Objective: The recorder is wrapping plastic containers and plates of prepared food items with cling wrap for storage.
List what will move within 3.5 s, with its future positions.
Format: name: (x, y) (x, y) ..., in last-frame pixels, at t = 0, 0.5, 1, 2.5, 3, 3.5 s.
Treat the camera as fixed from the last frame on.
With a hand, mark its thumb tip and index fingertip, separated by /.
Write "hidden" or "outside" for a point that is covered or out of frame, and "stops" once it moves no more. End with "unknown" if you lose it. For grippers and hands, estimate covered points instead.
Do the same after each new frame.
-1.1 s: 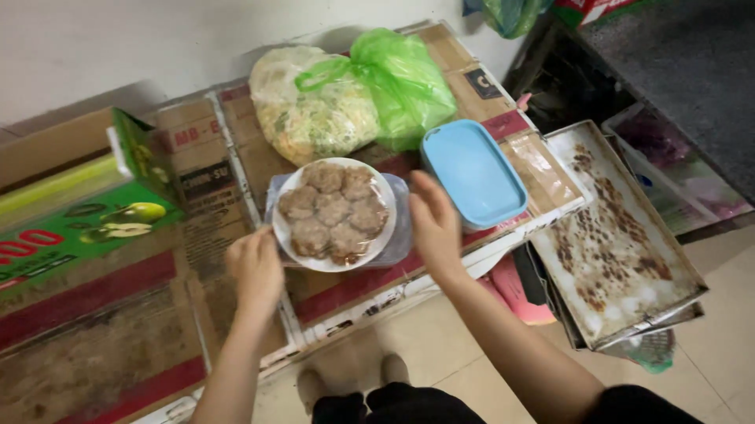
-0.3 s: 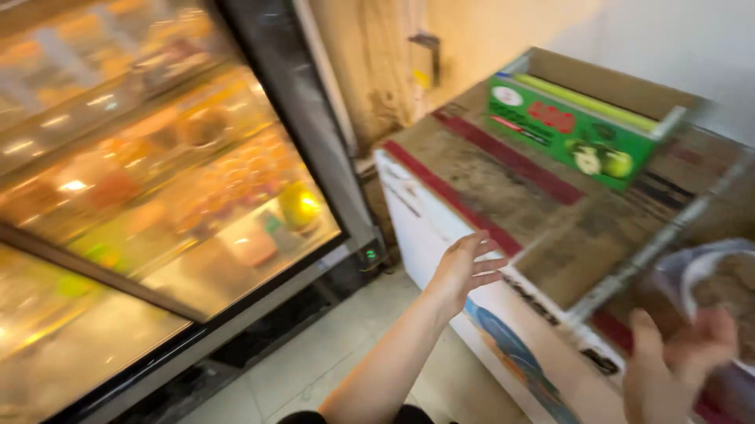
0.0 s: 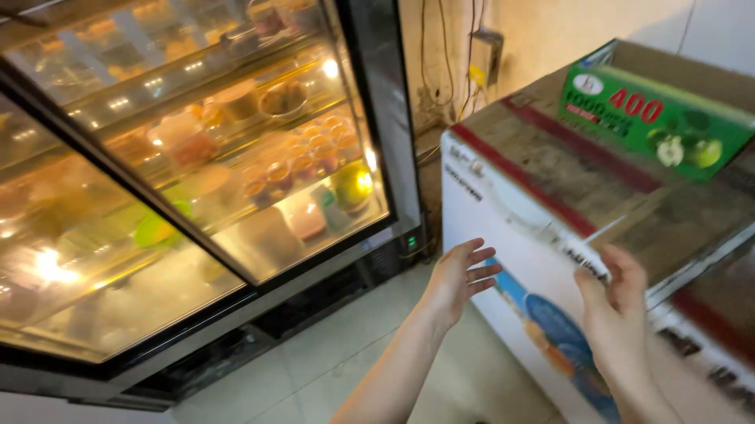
left hand: (470, 247)/(483, 242) outside/(434, 419) outside unknown
right hand: (583, 277)/(607, 250) outside outside unknown

